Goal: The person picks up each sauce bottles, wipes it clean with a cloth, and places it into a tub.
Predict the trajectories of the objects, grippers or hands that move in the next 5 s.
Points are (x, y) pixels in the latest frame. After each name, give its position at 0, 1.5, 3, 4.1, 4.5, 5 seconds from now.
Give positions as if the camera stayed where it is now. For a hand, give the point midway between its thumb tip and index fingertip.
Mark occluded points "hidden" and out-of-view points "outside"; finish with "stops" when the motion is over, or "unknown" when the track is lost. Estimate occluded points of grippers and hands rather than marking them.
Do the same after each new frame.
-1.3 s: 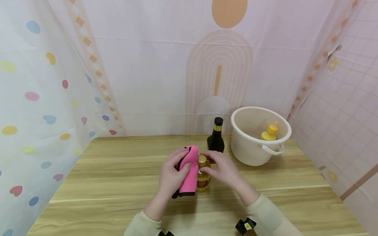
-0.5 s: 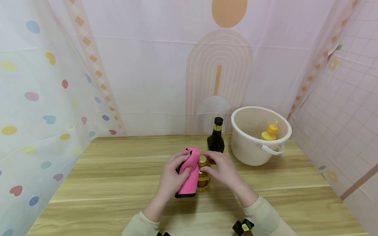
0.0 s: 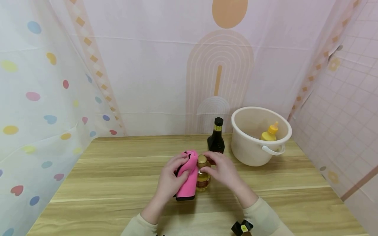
pink cloth with black trim: (188, 177) (186, 183) (184, 192) (172, 190) (180, 174) (189, 174)
left hand: (182, 165) (178, 170) (178, 177) (170, 175) (174, 160) (182, 161)

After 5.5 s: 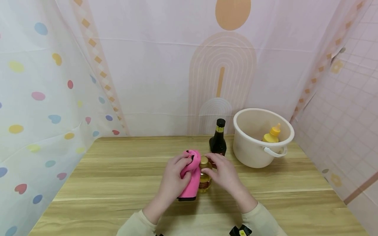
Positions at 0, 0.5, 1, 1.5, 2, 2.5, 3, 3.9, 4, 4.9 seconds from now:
pink cloth with black trim: (191, 178) (190, 179) (189, 182) (187, 184) (187, 191) (186, 193) (185, 194) (179, 188) (180, 186) (189, 170)
left hand: (183, 165) (181, 167) (179, 167) (178, 170) (177, 177) (178, 178) (176, 180) (172, 171) (172, 170) (180, 156)

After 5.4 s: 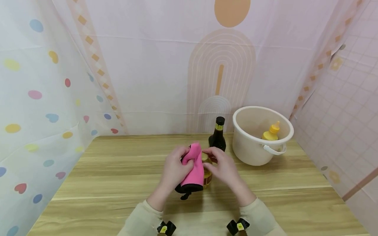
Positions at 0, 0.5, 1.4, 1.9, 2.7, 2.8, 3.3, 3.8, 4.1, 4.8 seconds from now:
pink cloth with black trim: (193, 170) (191, 174) (190, 177) (189, 181) (188, 192) (187, 192) (186, 193) (179, 186) (182, 174) (192, 172)
left hand: (183, 158) (182, 162) (180, 165) (178, 169) (176, 179) (176, 179) (175, 180) (171, 169) (173, 158) (184, 158)

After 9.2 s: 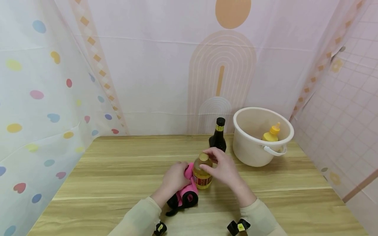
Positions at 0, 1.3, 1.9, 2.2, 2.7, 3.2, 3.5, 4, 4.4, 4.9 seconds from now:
pink cloth with black trim: (187, 192) (184, 175) (193, 172) (194, 173) (192, 177) (193, 178) (193, 178) (192, 180) (192, 181) (190, 185)
left hand: (181, 176) (178, 161) (188, 157) (188, 161) (186, 165) (186, 166) (186, 166) (184, 167) (183, 169) (182, 171)

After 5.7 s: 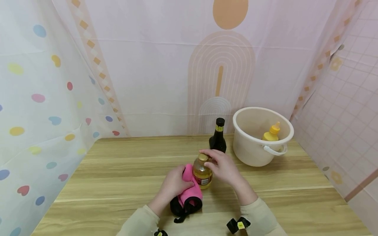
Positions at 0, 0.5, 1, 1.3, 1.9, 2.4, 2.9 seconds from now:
pink cloth with black trim: (189, 192) (184, 191) (183, 172) (191, 173) (191, 177) (190, 181) (189, 187)
left hand: (183, 177) (178, 175) (176, 157) (184, 159) (184, 164) (182, 166) (182, 172)

